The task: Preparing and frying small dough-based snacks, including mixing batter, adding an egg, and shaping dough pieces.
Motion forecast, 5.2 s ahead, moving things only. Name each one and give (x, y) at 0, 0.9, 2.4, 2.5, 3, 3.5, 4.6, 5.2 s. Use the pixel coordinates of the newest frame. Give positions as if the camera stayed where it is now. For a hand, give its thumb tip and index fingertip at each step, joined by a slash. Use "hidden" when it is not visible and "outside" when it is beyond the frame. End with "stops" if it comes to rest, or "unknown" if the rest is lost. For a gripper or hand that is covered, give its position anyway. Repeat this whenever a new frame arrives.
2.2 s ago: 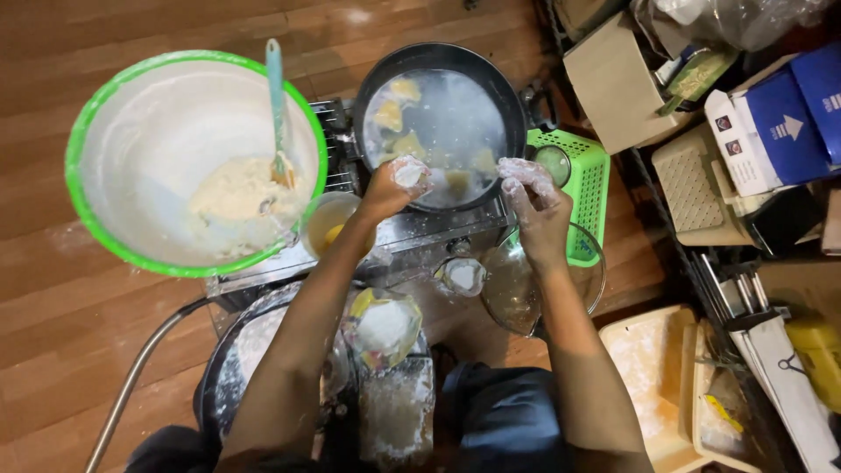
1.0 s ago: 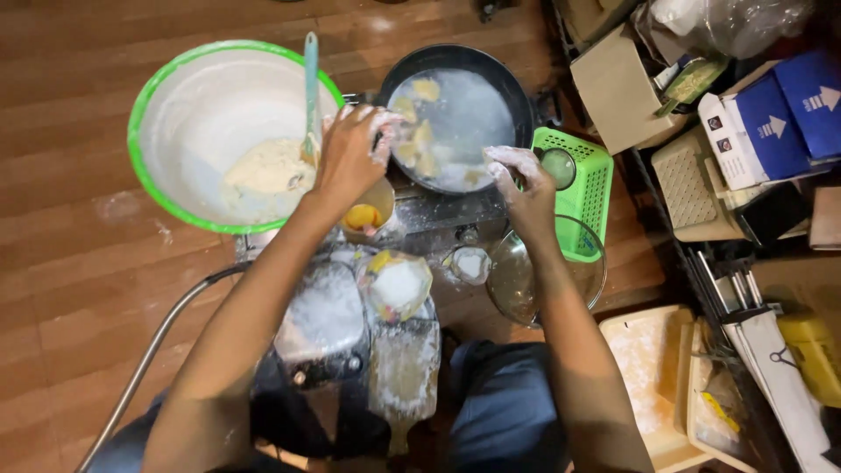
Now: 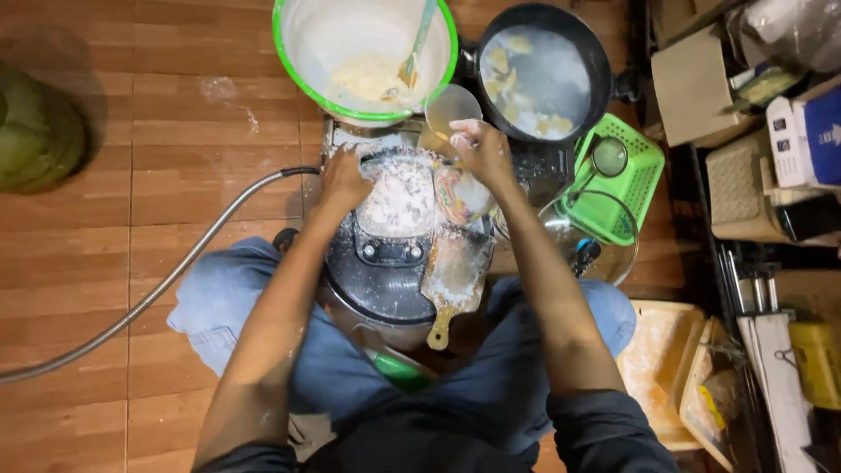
metal spoon: (397, 99) (394, 93) (381, 112) (379, 108) (370, 102) (369, 89) (418, 170) (424, 195)
small lump of dough: hidden hidden hidden hidden hidden (348, 87) (394, 168) (398, 192)
left hand: (367, 182)/(360, 150) (360, 116)/(315, 82) (366, 119)/(308, 85) (367, 119)/(308, 85) (368, 121)/(309, 87) (369, 119)/(309, 85) (378, 223)/(405, 168) (377, 232)/(407, 190)
right hand: (453, 141)/(450, 127) (410, 86)/(409, 91) (396, 107)/(403, 106) (401, 108)/(406, 109) (389, 108)/(389, 103) (395, 94)/(398, 92) (451, 173)/(452, 161) (454, 200)/(455, 193)

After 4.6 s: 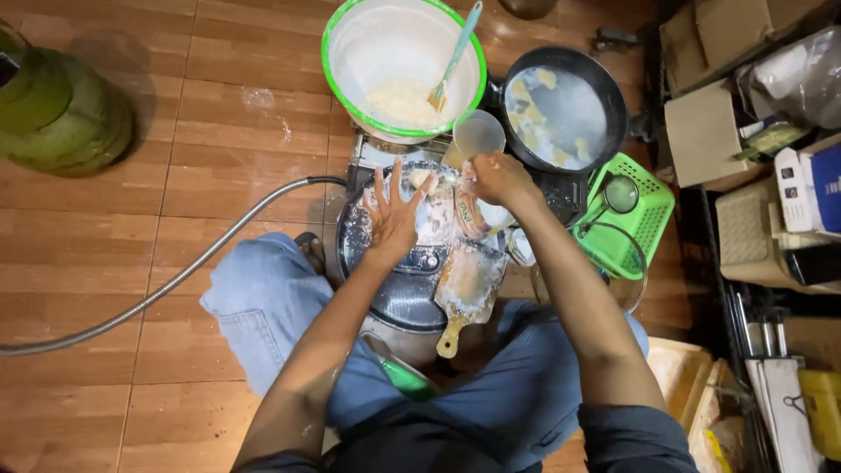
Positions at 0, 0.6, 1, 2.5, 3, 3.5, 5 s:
metal spoon: (443, 180) (447, 203) (448, 207) (449, 192) (446, 203) (452, 211) (455, 203)
small lump of dough: (420, 177) (423, 199) (433, 205) (431, 191) (428, 203) (435, 210) (436, 203)
left hand: (400, 227)/(432, 177) (398, 236)/(430, 199) (393, 233)/(424, 200) (402, 237)/(446, 193) (398, 238)/(441, 203) (399, 236)/(432, 204) (393, 232)/(430, 185)
right hand: (474, 185)/(475, 175) (475, 211)/(476, 205) (479, 211)/(482, 209) (479, 217)/(478, 209) (472, 224)/(478, 220) (480, 229)/(483, 225) (480, 214)/(486, 210)

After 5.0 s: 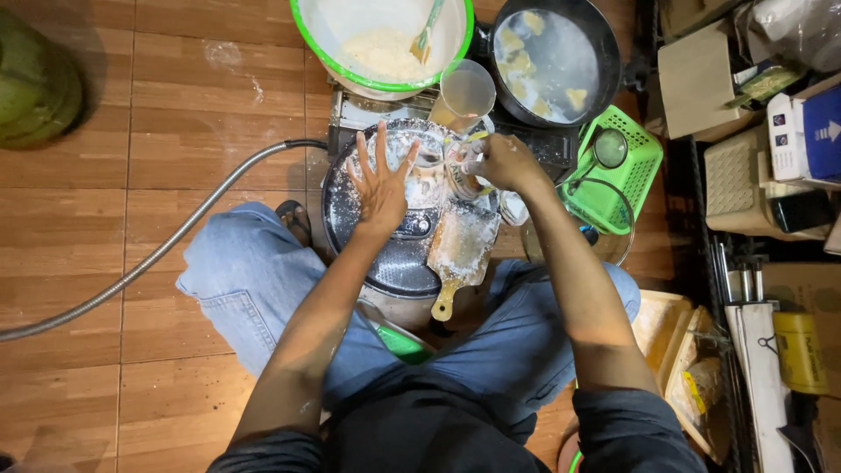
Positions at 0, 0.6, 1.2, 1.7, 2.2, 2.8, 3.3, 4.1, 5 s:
metal spoon: (444, 160) (445, 146) (441, 159) (439, 163) (445, 150) (436, 146) (439, 112) (425, 65) (398, 59)
left hand: (380, 194)/(417, 142) (378, 198)/(409, 155) (385, 200)/(403, 159) (390, 201)/(405, 164) (378, 196)/(400, 152) (383, 180)/(422, 140) (401, 181)/(425, 144) (364, 96)/(357, 89) (349, 111)/(345, 97)
right hand: (470, 171)/(477, 168) (475, 160)/(481, 160) (477, 159)/(475, 163) (474, 172)/(471, 169) (470, 161)/(475, 156) (468, 159)/(467, 159) (471, 128)/(471, 128) (458, 96)/(463, 95) (421, 82)/(420, 77)

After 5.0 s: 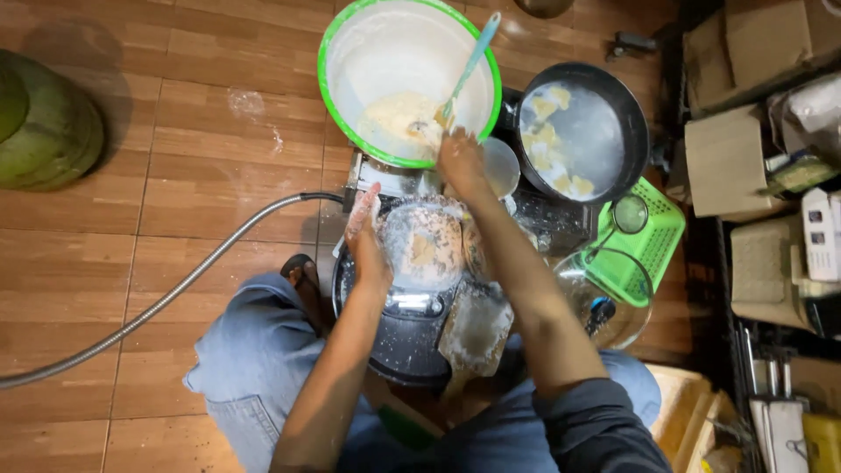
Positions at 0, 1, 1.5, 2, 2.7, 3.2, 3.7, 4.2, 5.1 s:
metal spoon: (426, 131) (433, 153) stops
small lump of dough: (420, 248) (420, 248) (420, 248) (432, 257) (423, 261) (426, 255) (415, 270) (430, 266) (458, 258)
left hand: (374, 201)/(371, 185) (378, 226)/(383, 210) (381, 231)/(387, 211) stops
right hand: (447, 155)/(446, 147) (503, 266)/(501, 260) (441, 248)/(451, 236) (426, 260)/(427, 246) (418, 270)/(418, 255) (426, 260)/(427, 243) (411, 277)/(406, 259) (413, 245)/(416, 213) (479, 226)/(451, 242)

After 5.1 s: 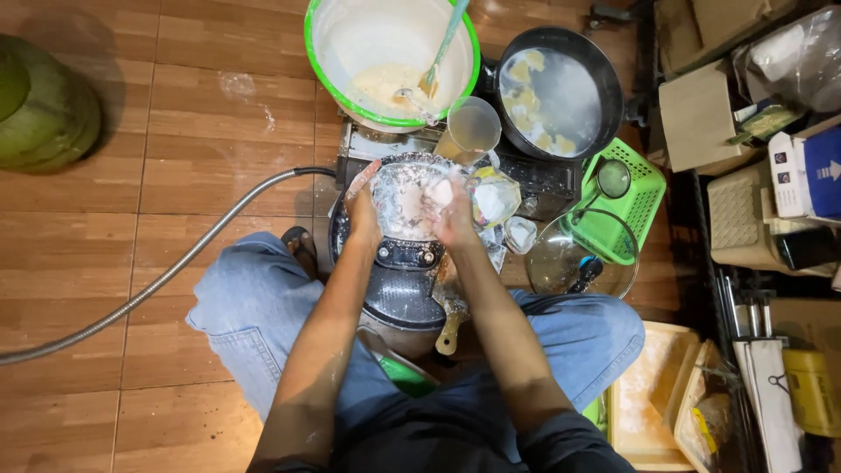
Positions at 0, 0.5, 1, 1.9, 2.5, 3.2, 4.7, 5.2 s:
small lump of dough: (440, 193) (429, 200) (433, 196) (432, 199) (428, 204) (399, 210) (410, 210) (408, 211)
left hand: (369, 184)/(375, 162) (369, 182)/(376, 163) (372, 187)/(379, 166) (373, 187)/(380, 166) (380, 199)/(386, 183) (403, 185)/(410, 177) (394, 196)/(410, 200) (398, 190)/(412, 198)
right hand: (459, 169)/(434, 185) (457, 173)/(431, 178) (451, 176)/(437, 183) (455, 181)/(432, 182) (434, 177)/(418, 188) (478, 184)/(484, 190) (423, 224)/(426, 216) (411, 219)/(415, 211)

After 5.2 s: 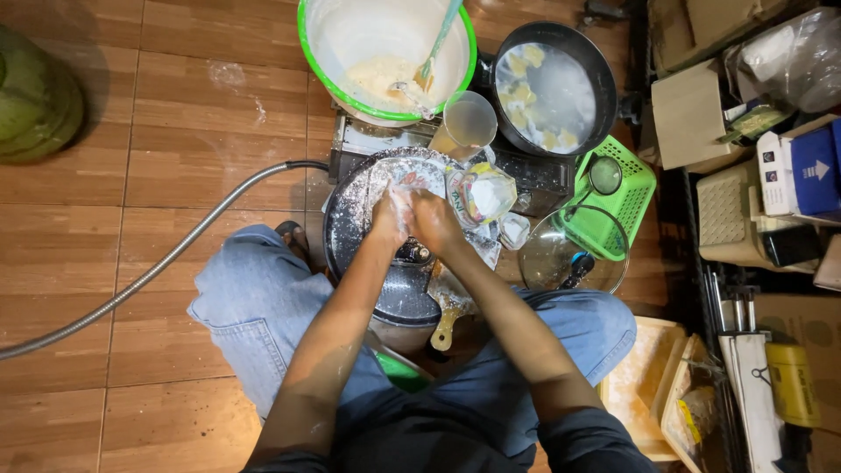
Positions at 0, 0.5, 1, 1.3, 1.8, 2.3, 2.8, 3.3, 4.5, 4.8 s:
right hand: (406, 215)/(410, 207) (406, 211)/(403, 201) (407, 212)/(401, 199) (403, 213)/(398, 206) (409, 208)/(405, 196) (402, 221)/(401, 209) (406, 214)/(406, 208) (401, 205)/(400, 190) (408, 214)/(403, 203) (486, 195)/(488, 190)

